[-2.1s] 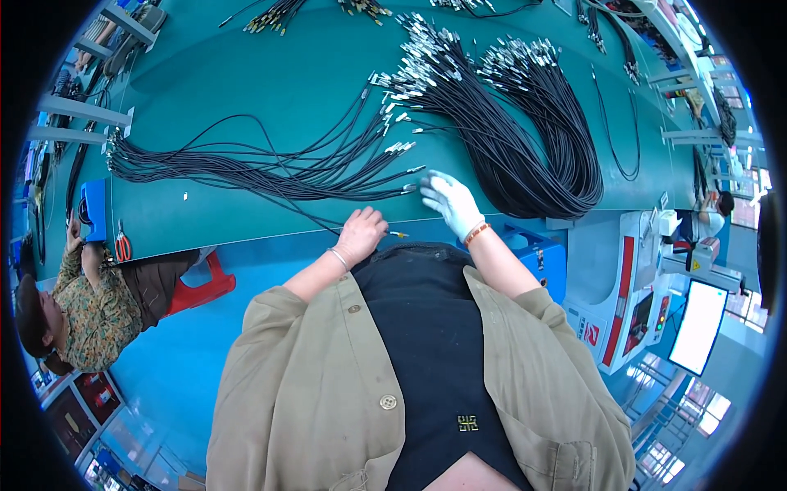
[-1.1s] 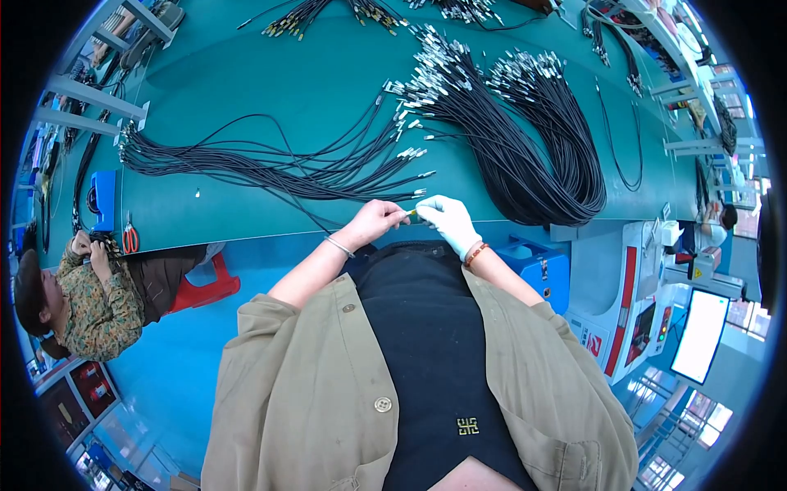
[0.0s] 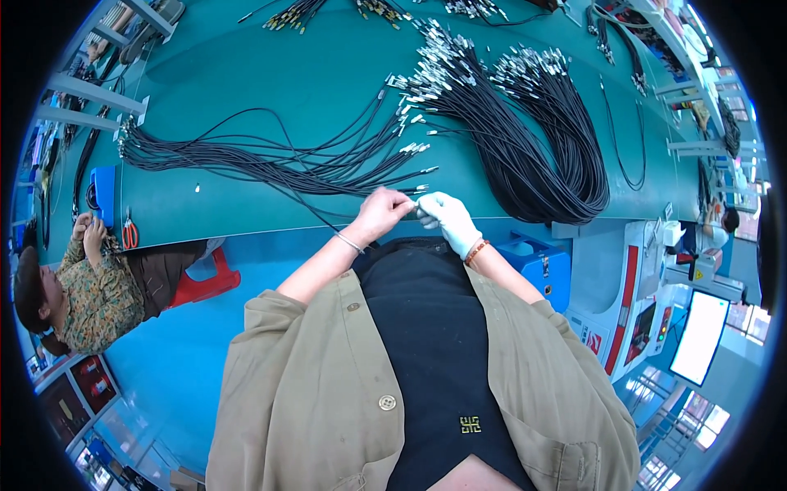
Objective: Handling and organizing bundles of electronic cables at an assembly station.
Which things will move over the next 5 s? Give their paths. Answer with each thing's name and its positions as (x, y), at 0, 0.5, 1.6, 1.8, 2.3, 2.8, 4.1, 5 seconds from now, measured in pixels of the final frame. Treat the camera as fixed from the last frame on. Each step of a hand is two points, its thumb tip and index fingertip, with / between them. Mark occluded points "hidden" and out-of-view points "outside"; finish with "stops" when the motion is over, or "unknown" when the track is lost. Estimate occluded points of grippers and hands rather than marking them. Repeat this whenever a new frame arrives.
bundle of black cables: (258, 166) (258, 166) (258, 166) (258, 166) (258, 166) (269, 156) (270, 208) (340, 310)
left hand: (409, 205)/(408, 206) (361, 253)/(358, 250) (404, 213)/(406, 220) (403, 216)/(406, 222) (408, 215)/(410, 216) (368, 186)/(368, 131) (368, 205)/(357, 198) (449, 257)/(434, 178)
right hand: (424, 201)/(419, 205) (445, 177)/(435, 178) (418, 207)/(415, 212) (416, 211)/(414, 216) (419, 206)/(417, 209) (459, 197)/(453, 197) (461, 247)/(454, 243) (471, 203)/(458, 203)

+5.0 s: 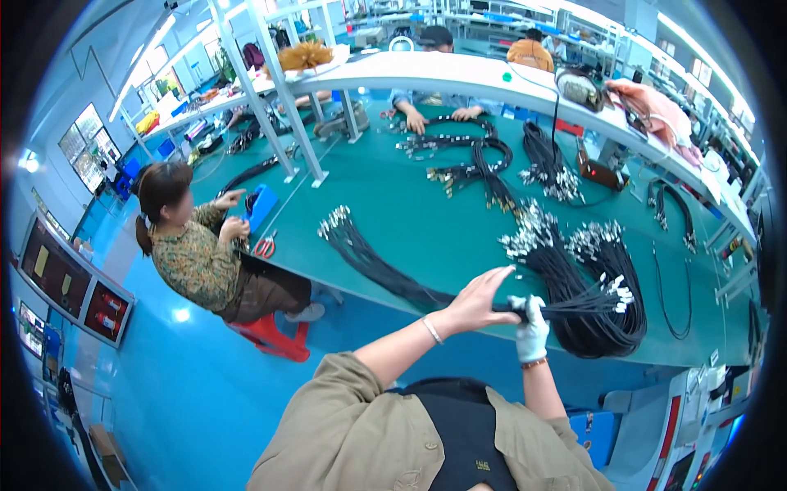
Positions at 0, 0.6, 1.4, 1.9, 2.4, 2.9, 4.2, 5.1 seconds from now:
bundle of black cables: (449, 303) (450, 309) (454, 285) (473, 279) (439, 271) (434, 274) (429, 269) (422, 274)
left hand: (512, 324)/(512, 269) (418, 306)/(426, 299) (373, 269)/(376, 267) (352, 255)/(355, 248) (346, 263)/(353, 241) (309, 301)/(312, 298) (305, 275)/(313, 283) (297, 292)/(299, 304)
right hand: (532, 299)/(524, 300) (585, 295)/(569, 314) (575, 250)/(574, 268) (563, 277)/(558, 286) (470, 281)/(472, 291) (349, 264)/(355, 251) (328, 257)/(329, 254) (305, 290)/(308, 297)

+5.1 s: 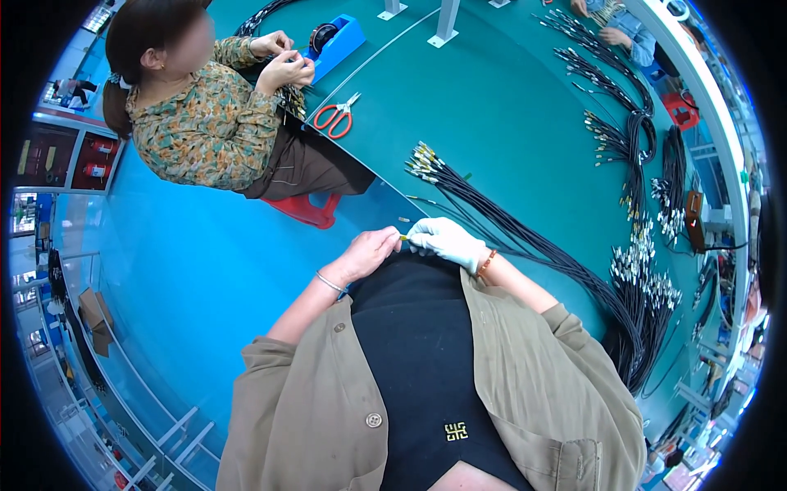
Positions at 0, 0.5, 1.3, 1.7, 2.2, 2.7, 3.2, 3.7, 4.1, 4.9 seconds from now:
single black cable: hidden hidden hidden (503, 250) (518, 255) (517, 258) (517, 255) hidden hidden hidden
left hand: (396, 235)/(392, 249) (401, 242)/(395, 257) (396, 247)/(393, 261) (393, 261)/(391, 273) (392, 211)/(392, 220) (399, 224)/(392, 235) (396, 227)/(393, 239) (384, 221)/(382, 243) (404, 218)/(401, 235) (407, 228)/(406, 234)
right hand: (412, 239)/(411, 245) (413, 245)/(412, 248) (421, 218)/(425, 213) (409, 233)/(411, 230) (417, 216)/(416, 223) (410, 233)/(410, 240) (407, 235)/(407, 239) (422, 216)/(426, 214) (422, 230)/(425, 223) (427, 231)/(427, 234)

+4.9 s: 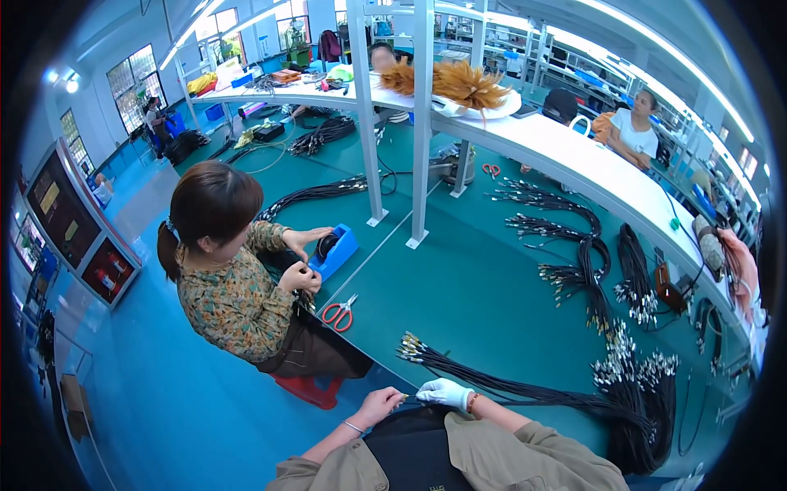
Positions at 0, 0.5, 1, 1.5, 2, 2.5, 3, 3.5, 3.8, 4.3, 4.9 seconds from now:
single black cable: (510, 403) (499, 394) (498, 400) (495, 399) hidden hidden hidden hidden hidden hidden hidden
left hand: (401, 396)/(401, 401) (398, 389)/(400, 398) (399, 402)/(397, 407) (398, 401)/(398, 407) (390, 397)/(389, 407) (399, 388)/(402, 400) (409, 391)/(408, 405) (408, 399)/(406, 412) (409, 405)/(407, 417) (407, 404)/(405, 416) (390, 390)/(392, 405)
right hand: (417, 396)/(418, 399) (412, 389)/(413, 395) (409, 402)/(410, 408) (409, 399)/(410, 407) (426, 371)/(428, 366) (426, 379)/(429, 373) (422, 396)/(420, 398) (419, 402)/(417, 405) (419, 407)/(417, 410) (417, 405)/(416, 408) (404, 382)/(407, 376)

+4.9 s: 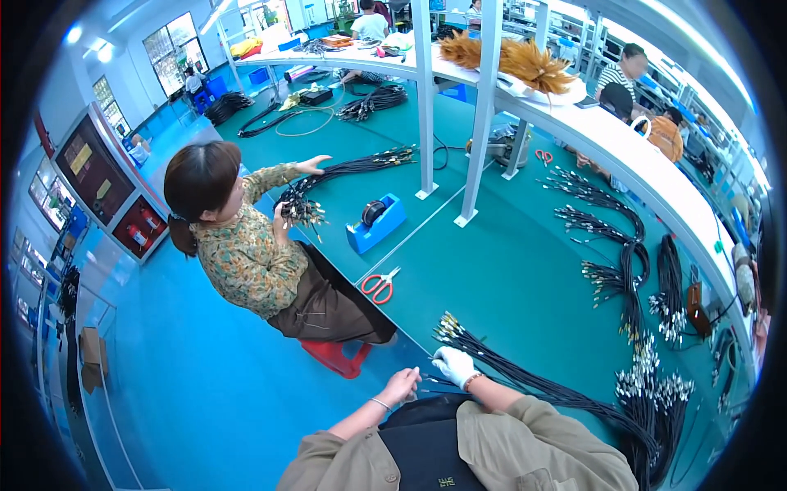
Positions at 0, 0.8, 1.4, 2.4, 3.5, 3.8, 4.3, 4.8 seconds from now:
left hand: (419, 369)/(419, 384) (430, 372)/(427, 378) (430, 368)/(427, 376) (419, 376)/(415, 384) (439, 358)/(442, 360) (441, 365)/(439, 375) (435, 376)/(429, 386) (429, 388)/(424, 398)
right hand: (434, 363)/(438, 356) (438, 376)/(436, 381) (439, 371)/(438, 377) (438, 372)/(439, 373) (462, 368)/(464, 363) (456, 379)/(457, 376) (445, 381)/(442, 384) (438, 389)/(439, 394)

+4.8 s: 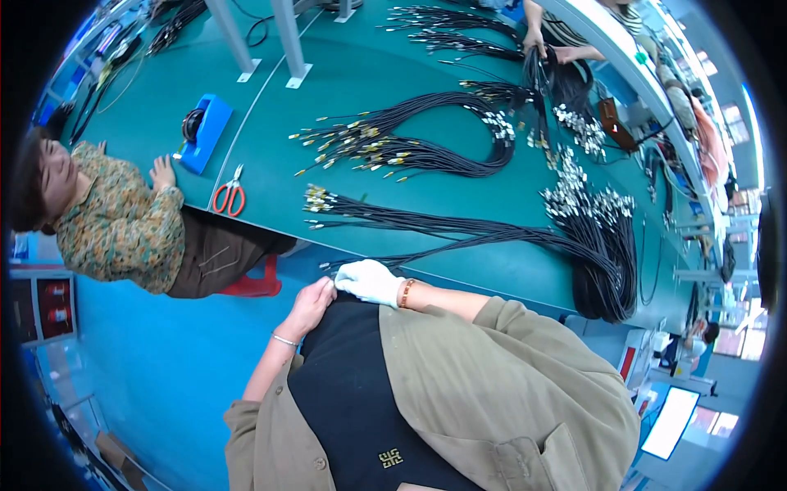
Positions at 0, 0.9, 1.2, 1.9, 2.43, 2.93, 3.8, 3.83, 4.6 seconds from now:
left hand: (331, 284)/(332, 296) (334, 286)/(335, 295) (335, 284)/(336, 293) (313, 273)/(315, 292) (313, 260)/(318, 277) (318, 278)/(322, 288) (326, 283)/(328, 295) (326, 282)/(328, 295) (305, 267)/(312, 276)
right hand: (339, 282)/(345, 285) (344, 285)/(348, 289) (344, 285)/(348, 288) (338, 220)/(341, 214) (346, 268)/(344, 263) (335, 279)/(337, 281) (333, 283)/(339, 285) (333, 283)/(339, 284) (331, 235)/(333, 229)

